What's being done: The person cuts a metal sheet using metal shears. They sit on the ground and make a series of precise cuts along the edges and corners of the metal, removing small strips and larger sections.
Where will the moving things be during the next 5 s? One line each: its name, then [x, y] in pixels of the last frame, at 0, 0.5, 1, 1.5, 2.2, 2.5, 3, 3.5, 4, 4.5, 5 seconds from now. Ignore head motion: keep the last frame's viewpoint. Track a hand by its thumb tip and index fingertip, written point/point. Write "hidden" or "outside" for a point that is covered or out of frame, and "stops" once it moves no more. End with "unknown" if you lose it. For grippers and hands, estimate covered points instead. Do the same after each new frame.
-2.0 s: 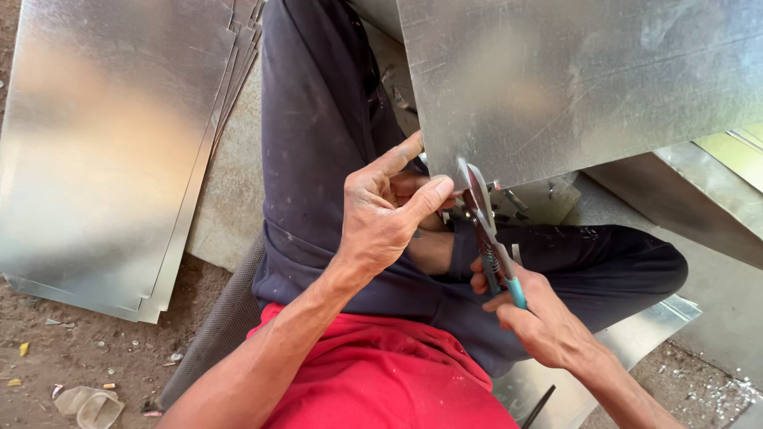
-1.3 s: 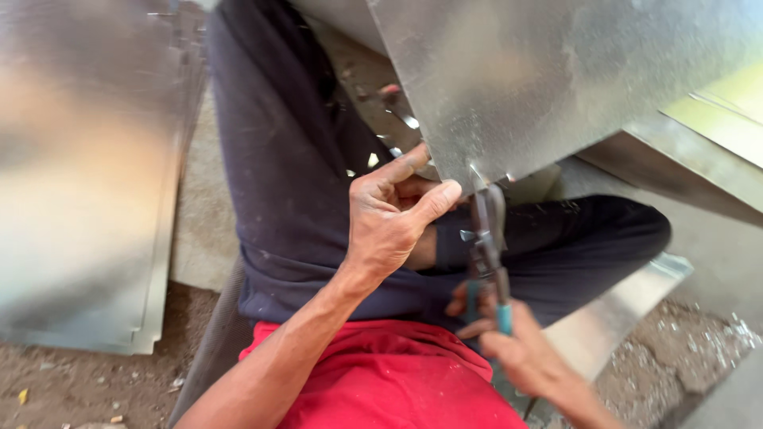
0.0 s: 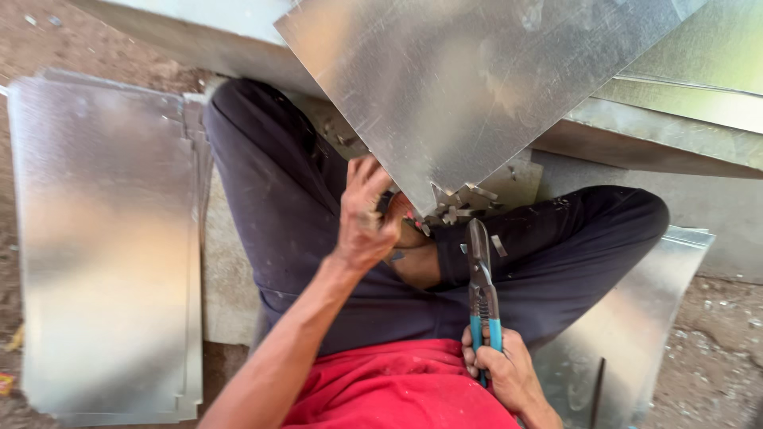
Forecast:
metal shears with teal handles: [482, 279] [485, 284] [523, 290] [521, 292] [515, 294] [520, 296] [452, 286] [451, 276] [459, 292] [442, 284] [411, 234]
rectangular galvanized metal sheet: [483, 72] [480, 60] [470, 75] [498, 117] [490, 123] [504, 129] [538, 125] [543, 109] [594, 60] [537, 59] [460, 66]
left hand: [407, 194]/[404, 182] [396, 189]/[407, 168] [443, 190]/[438, 192] [530, 238]/[534, 243] [520, 234]/[523, 231] [519, 234]/[519, 232] [410, 233]/[411, 219] [412, 224]/[400, 210] [595, 249]/[581, 244] [285, 112]/[288, 107] [317, 206]/[289, 198]
right hand: [482, 356]/[467, 345] [478, 360]/[467, 351] [499, 358]/[483, 338] [497, 361]/[483, 330] [497, 363]/[484, 342] [495, 358]/[487, 350] [479, 371]/[453, 340] [481, 340]/[476, 339] [467, 365]/[459, 357] [471, 342]/[457, 334] [458, 292]/[435, 269]

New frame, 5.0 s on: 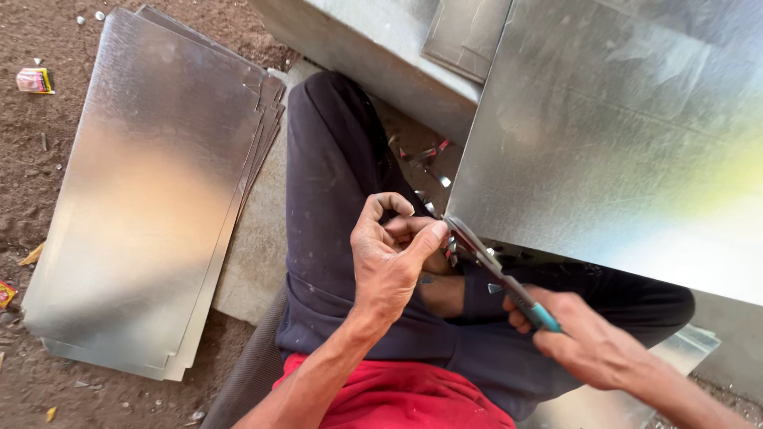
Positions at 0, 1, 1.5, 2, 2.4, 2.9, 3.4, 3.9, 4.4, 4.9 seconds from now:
metal shears with teal handles: [495, 269] [545, 347] [534, 303] [537, 304] [561, 356] [570, 340] [538, 366] [502, 287] [506, 287] [509, 314]
rectangular galvanized metal sheet: [632, 143] [653, 162] [658, 189] [683, 202] [542, 141] [556, 161] [591, 168] [558, 148] stops
left hand: [438, 226]/[410, 210] [596, 249]/[582, 274] [517, 241]/[520, 235] [582, 166]/[536, 202] [591, 268]/[583, 266] [603, 280]/[597, 269] [564, 228]/[556, 224] [482, 250]/[468, 190] [478, 252]/[469, 193] [487, 248]/[481, 230]
right hand: [536, 338]/[509, 309] [548, 414]/[536, 410] [543, 376]/[526, 346] [555, 367]/[549, 364] [536, 426]/[513, 387] [546, 397]/[531, 379] [536, 427]/[526, 415] [520, 374]/[494, 309] [522, 361]/[505, 333] [525, 387]/[517, 383]

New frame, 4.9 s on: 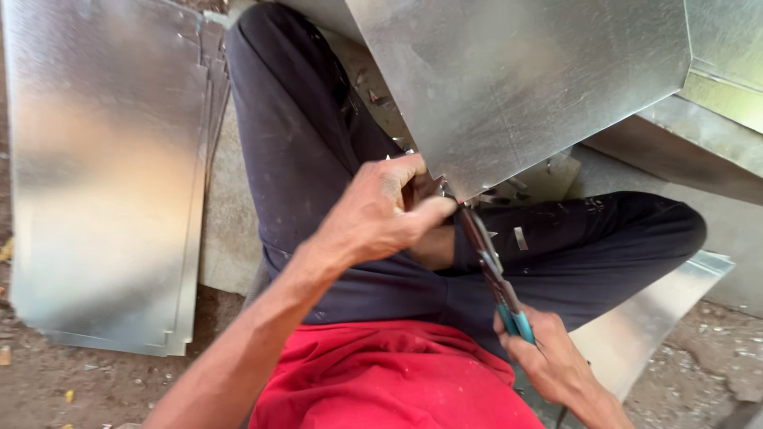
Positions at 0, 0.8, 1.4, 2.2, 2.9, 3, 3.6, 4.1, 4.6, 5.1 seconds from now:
metal shears with teal handles: [491, 265] [536, 274] [553, 282] [515, 287] [492, 216] [453, 199] [312, 237] [475, 221] [501, 242] [461, 244]
rectangular galvanized metal sheet: [519, 66] outside outside outside [216, 2] [91, 37] [88, 196] stops
rectangular galvanized metal sheet: hidden hidden hidden outside outside outside outside outside outside [619, 28]
left hand: [449, 200]/[443, 180] [591, 219]/[582, 208] [606, 230]/[601, 219] [568, 243]/[558, 234] [84, 85]/[140, 163] [97, 184]/[66, 194] [138, 178]/[159, 175] outside [488, 99]/[473, 126] [418, 182]/[423, 157]
right hand: [510, 338]/[503, 334] [502, 335]/[488, 290] [517, 331]/[512, 319] [493, 348]/[487, 335] [470, 308]/[446, 286] [449, 314]/[420, 290] [348, 318]/[333, 308] [452, 297]/[440, 278] [478, 305]/[466, 292] [458, 325]/[439, 292]

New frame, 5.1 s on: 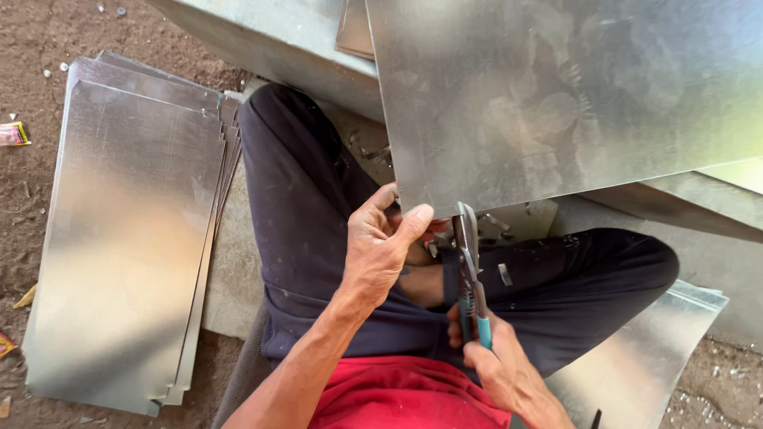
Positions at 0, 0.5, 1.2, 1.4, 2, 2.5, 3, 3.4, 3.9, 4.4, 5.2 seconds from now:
metal shears with teal handles: [470, 272] [473, 269] [509, 300] [515, 292] [519, 286] [523, 272] [506, 282] [457, 243] [450, 228] [464, 243] [477, 255]
rectangular galvanized metal sheet: [578, 83] [554, 97] [481, 131] [477, 140] [472, 133] [482, 119] [494, 76] [454, 61] [441, 56] [470, 64] [520, 94]
left hand: [429, 210]/[432, 189] [420, 144]/[407, 186] [516, 230]/[517, 222] [518, 234]/[520, 229] [517, 239]/[519, 231] [522, 230]/[523, 227] [439, 202]/[425, 184] [380, 187]/[360, 142] [370, 185]/[358, 142] [411, 186]/[395, 142] [454, 205]/[440, 158]
right hand: [471, 349]/[451, 318] [474, 335]/[476, 334] [485, 375]/[468, 327] [488, 363]/[477, 310] [484, 333]/[475, 317] [483, 317]/[479, 308] [499, 352]/[486, 344] [478, 322]/[452, 277] [478, 296]/[460, 278] [476, 325]/[447, 286] [461, 321]/[455, 314]

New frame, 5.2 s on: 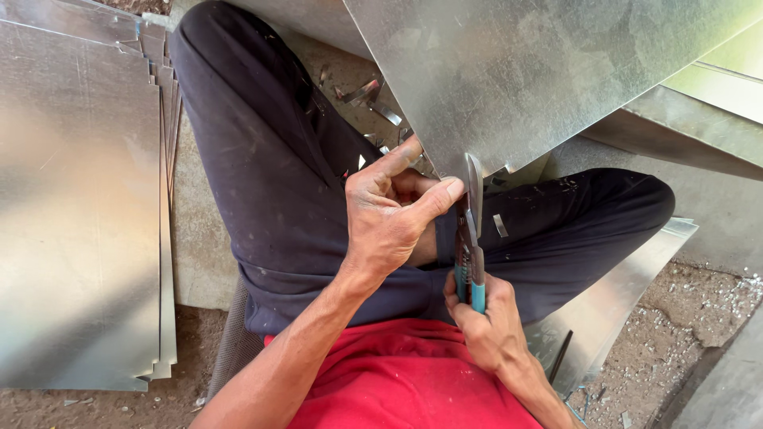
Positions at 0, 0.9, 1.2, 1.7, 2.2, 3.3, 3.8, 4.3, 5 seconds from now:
metal shears with teal handles: [471, 232] [482, 271] [486, 270] [533, 279] [522, 274] [524, 281] [446, 255] [466, 266] [467, 254]
rectangular galvanized metal sheet: [536, 54] [570, 8] [584, 2] [550, 28] [516, 93] [538, 101] [573, 79] [605, 48] [652, 27]
left hand: [452, 191]/[432, 133] [442, 168]/[450, 161] [428, 167]/[438, 148] [466, 172]/[456, 129] [534, 218]/[545, 219] [477, 208]/[464, 182] [412, 210]/[396, 195] [478, 114]/[448, 142] [345, 140]/[356, 141]
right hand: [458, 306]/[450, 296] [477, 345]/[463, 333] [481, 342]/[465, 328] [499, 333]/[488, 318] [502, 343]/[486, 309] [502, 346]/[488, 329] [471, 336]/[444, 298] [483, 328]/[482, 324] [476, 315]/[464, 311]

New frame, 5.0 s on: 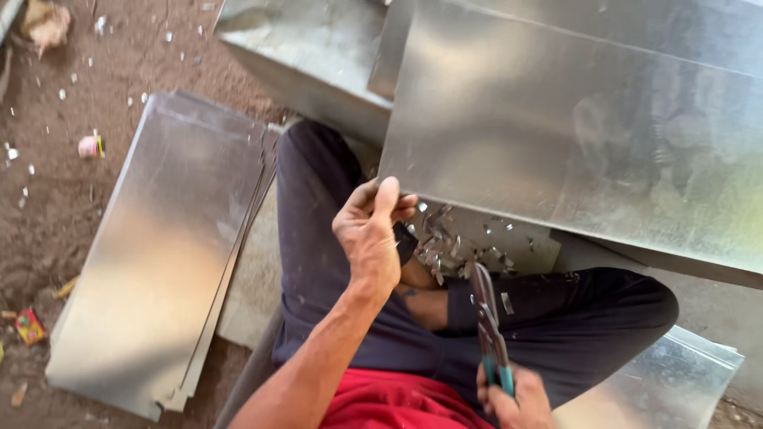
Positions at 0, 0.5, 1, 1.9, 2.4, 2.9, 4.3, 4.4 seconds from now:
metal shears with teal handles: [489, 327] [462, 271] [482, 276] [505, 324] [496, 299] [521, 335] [512, 354] [487, 308]
rectangular galvanized metal sheet: [590, 137] [517, 124] [511, 122] [547, 159] [553, 168] [552, 172] [493, 157] [481, 151]
left hand: [396, 187]/[402, 191] [391, 224]/[385, 214] [387, 221]/[367, 212] [455, 220]/[462, 221] [450, 224]/[455, 225] [476, 191]/[470, 226] [456, 222]/[447, 225] [436, 245]/[434, 212]
right hand: [493, 390]/[481, 385] [487, 333]/[471, 308] [524, 317]/[524, 318] [510, 397]/[492, 370] [510, 362]/[502, 355] [541, 405]/[524, 390] [519, 421]/[494, 375] [503, 389]/[476, 339]

